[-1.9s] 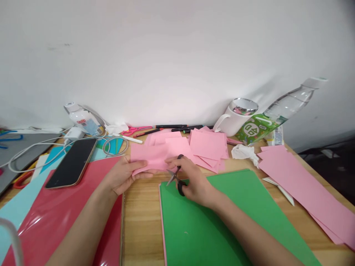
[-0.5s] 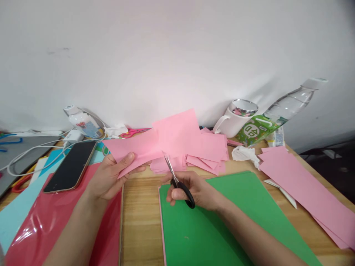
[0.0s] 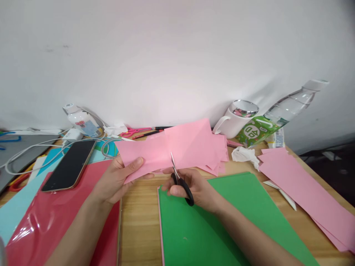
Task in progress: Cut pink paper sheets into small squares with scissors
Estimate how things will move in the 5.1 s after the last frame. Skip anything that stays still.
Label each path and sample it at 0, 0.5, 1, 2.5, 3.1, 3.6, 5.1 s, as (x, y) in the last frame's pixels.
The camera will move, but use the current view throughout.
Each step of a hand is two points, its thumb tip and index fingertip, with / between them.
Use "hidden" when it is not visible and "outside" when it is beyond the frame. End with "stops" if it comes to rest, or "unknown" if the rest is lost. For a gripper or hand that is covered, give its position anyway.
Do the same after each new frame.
right hand: (170, 194)/(163, 176) (169, 189)/(170, 182) (169, 189)/(169, 178) (168, 190)/(170, 175) (168, 187)/(172, 176) stops

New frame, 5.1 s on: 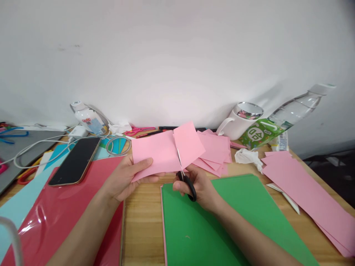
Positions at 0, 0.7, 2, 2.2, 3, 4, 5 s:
black-handled scissors: (185, 177) (185, 177) (185, 174) (185, 175) (190, 171) (226, 149) (199, 162)
pink paper sheet: (169, 152) (168, 152) (160, 154) (158, 154) (150, 173) (154, 150) hidden
left hand: (156, 162)/(156, 148) (157, 162)/(157, 149) (157, 162)/(157, 151) (156, 161)/(157, 150) (148, 172)/(151, 165) (153, 156)/(153, 158) (160, 161)/(154, 144)
right hand: (173, 188)/(177, 176) (172, 185)/(177, 175) (172, 181)/(180, 177) (171, 184)/(177, 175) (188, 178)/(182, 169) (214, 145)/(221, 143) (186, 162)/(194, 157)

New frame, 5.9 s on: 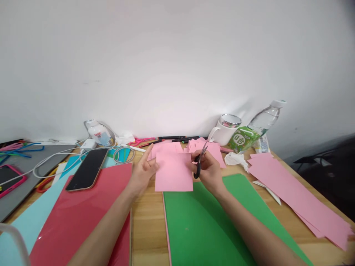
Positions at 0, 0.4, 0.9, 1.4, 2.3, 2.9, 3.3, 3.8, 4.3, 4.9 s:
black-handled scissors: (200, 160) (196, 162) (192, 167) (206, 159) (216, 154) (183, 178) stops
creased pink paper sheet: (174, 171) (172, 170) (169, 173) (167, 174) (174, 158) (160, 140) (167, 145) stops
left hand: (163, 162)/(154, 144) (163, 165)/(160, 149) (167, 168)/(166, 172) (157, 162)/(163, 170) (162, 165)/(159, 162) (151, 155)/(151, 157) (156, 159)/(155, 165) (155, 160)/(154, 171) stops
right hand: (187, 165)/(194, 158) (185, 167)/(190, 154) (179, 171)/(183, 162) (193, 158)/(199, 151) (201, 152)/(209, 146) (175, 189)/(176, 178) (172, 184)/(171, 176) stops

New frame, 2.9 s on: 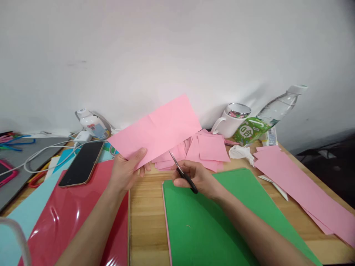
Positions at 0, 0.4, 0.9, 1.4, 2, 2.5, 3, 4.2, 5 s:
creased pink paper sheet: (158, 133) (166, 138) (167, 140) (166, 140) (166, 139) (166, 138) (166, 139) (165, 139) (168, 141)
left hand: (148, 150)/(148, 152) (153, 154)/(153, 161) (153, 155)/(152, 167) (153, 155)/(153, 166) (153, 155)/(152, 167) (152, 156)/(152, 164) (152, 156)/(152, 165) (152, 156)/(149, 168) (155, 157)/(152, 165)

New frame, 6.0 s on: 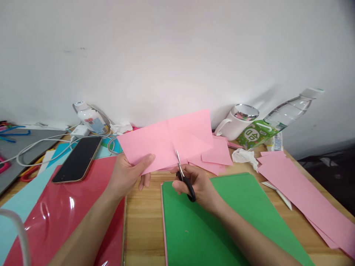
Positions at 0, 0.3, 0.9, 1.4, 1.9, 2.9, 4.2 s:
creased pink paper sheet: (169, 141) (172, 143) (172, 144) (171, 144) (175, 147) (175, 146) (179, 150)
left hand: (155, 157)/(152, 163) (158, 159)/(155, 160) (158, 159)/(155, 161) (158, 159)/(155, 160) (161, 162)/(157, 168) (161, 162)/(158, 170) (165, 165)/(161, 172)
right hand: (172, 185)/(172, 175) (173, 185)/(177, 175) (172, 185)/(174, 174) (171, 183)/(174, 174) (172, 184)/(180, 176) (172, 182)/(178, 175) (173, 182)/(177, 172)

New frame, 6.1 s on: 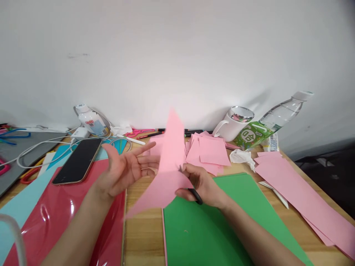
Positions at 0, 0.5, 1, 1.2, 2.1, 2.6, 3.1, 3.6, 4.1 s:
black-handled scissors: (190, 188) (192, 209) (197, 161) (202, 158) (211, 152) (212, 151) (183, 179) stops
creased pink paper sheet: (168, 168) (159, 212) (160, 147) (165, 149) (167, 151) (161, 141) (164, 137) (169, 142) (171, 143)
left hand: (113, 144)/(157, 146) (116, 143)/(147, 168) (116, 137)/(127, 149) (142, 147)/(139, 139) (152, 159)/(153, 150) (147, 152)/(146, 151) (149, 153)/(149, 150) (153, 157)/(154, 151) (152, 157)/(154, 153)
right hand: (176, 197)/(183, 184) (191, 233)/(172, 214) (191, 165)/(186, 154) (188, 163)/(192, 151) (197, 155)/(202, 144) (198, 152)/(201, 146) (171, 189)/(171, 175) stops

